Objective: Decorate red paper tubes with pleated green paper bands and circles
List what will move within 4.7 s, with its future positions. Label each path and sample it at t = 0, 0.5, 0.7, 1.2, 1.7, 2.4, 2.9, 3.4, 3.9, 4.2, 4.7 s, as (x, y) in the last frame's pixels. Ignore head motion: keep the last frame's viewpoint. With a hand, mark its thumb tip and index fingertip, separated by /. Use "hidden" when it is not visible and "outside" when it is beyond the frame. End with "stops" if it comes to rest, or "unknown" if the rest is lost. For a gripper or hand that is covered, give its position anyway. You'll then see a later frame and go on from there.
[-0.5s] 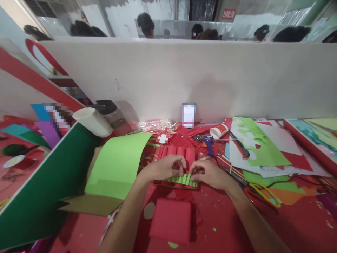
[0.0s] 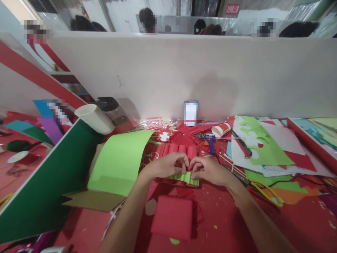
pleated green paper band: (184, 178) (184, 178) (185, 178) (185, 179) (188, 176) (189, 178) (189, 178) (190, 178) (189, 177) (190, 179) (191, 179)
left hand: (184, 173)/(189, 170) (185, 174)/(189, 171) (185, 174)/(189, 171) (184, 173)/(190, 171) (191, 182)/(189, 171) (190, 180)/(190, 172) (186, 179)/(188, 171) stops
right hand: (191, 179)/(190, 172) (191, 179)/(191, 175) (191, 179)/(192, 175) (189, 176)/(191, 176) (191, 177)/(192, 177) (193, 180)/(192, 179) (193, 180)/(192, 178) (192, 179)/(191, 178) (193, 175)/(190, 171) (193, 177)/(189, 176) (192, 177)/(187, 168)

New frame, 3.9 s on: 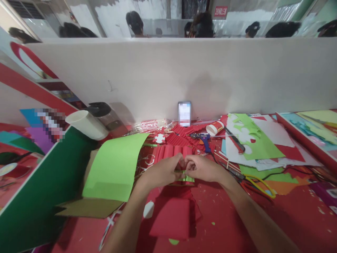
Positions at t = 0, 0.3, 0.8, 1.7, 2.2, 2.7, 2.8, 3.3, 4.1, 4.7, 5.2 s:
row of red paper tubes: (174, 157) (174, 157) (174, 157) (174, 157) (174, 168) (174, 167) (177, 162) (182, 158) (185, 168) (189, 172) (186, 173)
pleated green paper band: (185, 177) (186, 179) (187, 178) (182, 175) (174, 179) (175, 164) (176, 161) (182, 148) (196, 158) (205, 168) (202, 170)
left hand: (183, 177)/(181, 169) (182, 176)/(181, 171) (183, 177)/(187, 169) (175, 174)/(174, 171) (159, 186)/(157, 166) (159, 184)/(152, 159) (161, 183)/(153, 156) (163, 154)/(161, 145) (170, 158)/(166, 150) (174, 157)/(177, 148) (174, 158)/(178, 149)
right hand: (189, 175)/(186, 171) (189, 177)/(185, 176) (188, 176)/(182, 168) (189, 174)/(189, 170) (193, 192)/(189, 167) (202, 176)/(198, 159) (203, 174)/(200, 155) (201, 153)/(200, 139) (206, 172)/(203, 159) (192, 154)/(190, 140) (191, 150)/(189, 145)

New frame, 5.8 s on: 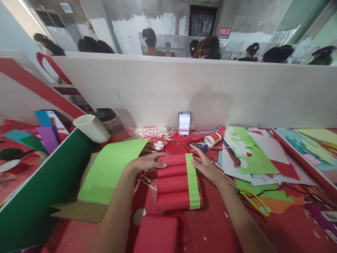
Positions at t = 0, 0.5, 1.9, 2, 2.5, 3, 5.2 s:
row of red paper tubes: (178, 182) (177, 182) (178, 167) (178, 167) (178, 167) (178, 167) (179, 169)
pleated green paper band: (193, 181) (193, 180) (194, 176) (194, 176) (194, 176) (194, 176) (199, 169)
flat red paper box: (156, 235) (156, 235) (175, 184) (178, 181) (178, 183) (175, 178) (141, 179)
left hand: (168, 165)/(171, 156) (166, 166)/(168, 156) (186, 179)/(185, 167) (180, 180)/(182, 166) (178, 203)/(176, 176) (181, 196)/(173, 172) (170, 177)/(161, 165)
right hand: (191, 160)/(191, 145) (190, 185)/(190, 153) (189, 187)/(188, 165) (189, 190)/(189, 165) (199, 192)/(201, 168) (191, 198)/(197, 174) (193, 174)/(197, 155)

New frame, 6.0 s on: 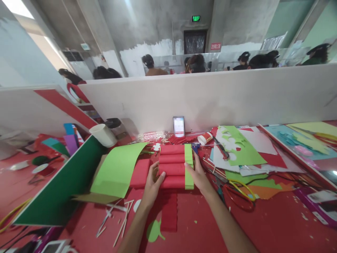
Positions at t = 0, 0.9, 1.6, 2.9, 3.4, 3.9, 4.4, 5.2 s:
row of red paper tubes: (175, 167) hidden hidden (165, 170) (163, 161) (150, 143) (154, 154) (169, 176)
pleated green paper band: (189, 167) hidden hidden (176, 149) (174, 142) (159, 125) (166, 136) (183, 164)

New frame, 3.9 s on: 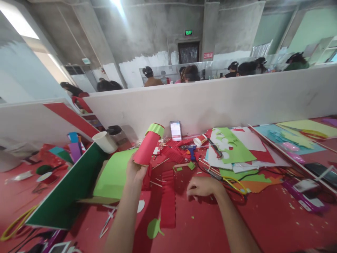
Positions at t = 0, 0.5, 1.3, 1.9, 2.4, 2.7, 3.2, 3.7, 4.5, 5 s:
row of red paper tubes: (148, 145) (152, 155) (166, 172) (167, 157) (171, 161) (173, 173) (172, 175) (170, 176) (169, 166) (169, 166)
pleated green paper band: (156, 129) (162, 139) (178, 163) (172, 144) (173, 146) (173, 156) (172, 160) (171, 161) (177, 165) (177, 165)
large light green paper sheet: (114, 174) (114, 174) (114, 174) (114, 174) (114, 174) (114, 174) (114, 174) (110, 149) (191, 179) (191, 160)
left hand: (139, 150)/(140, 143) (143, 153)/(146, 148) (152, 157)/(151, 153) (153, 158)/(149, 155) (155, 165)/(153, 159) (136, 163)/(133, 160) (135, 158)/(135, 152) (128, 148)/(137, 132) (186, 200)/(198, 201) (150, 193)/(149, 193)
right hand: (189, 195)/(189, 202) (189, 151)/(187, 142) (181, 167)/(179, 155) (185, 152)/(184, 148) (181, 163)/(182, 158) (184, 171)/(184, 165) (184, 173)/(183, 171) (182, 175)/(183, 173) (189, 154)/(183, 147) (196, 143)/(191, 144)

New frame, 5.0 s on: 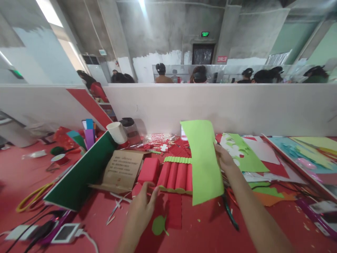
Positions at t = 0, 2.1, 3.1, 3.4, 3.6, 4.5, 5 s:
flat red paper box: (149, 171) (172, 165) (180, 163) (180, 163) (180, 163) (160, 157) (163, 151)
large light green paper sheet: (204, 162) (257, 182) (241, 185) (240, 185) (243, 186) (134, 191) (147, 184)
left hand: (160, 188)/(159, 188) (173, 162)/(165, 151) (184, 162)/(173, 154) (184, 162)/(173, 154) (184, 159)/(172, 151) (142, 158)/(143, 150) (140, 158)/(145, 152)
right hand: (210, 145)/(204, 146) (225, 158)/(228, 166) (222, 158)/(223, 165) (222, 158)/(221, 162) (221, 157)/(221, 164) (173, 151)/(171, 146) (167, 158)/(166, 151)

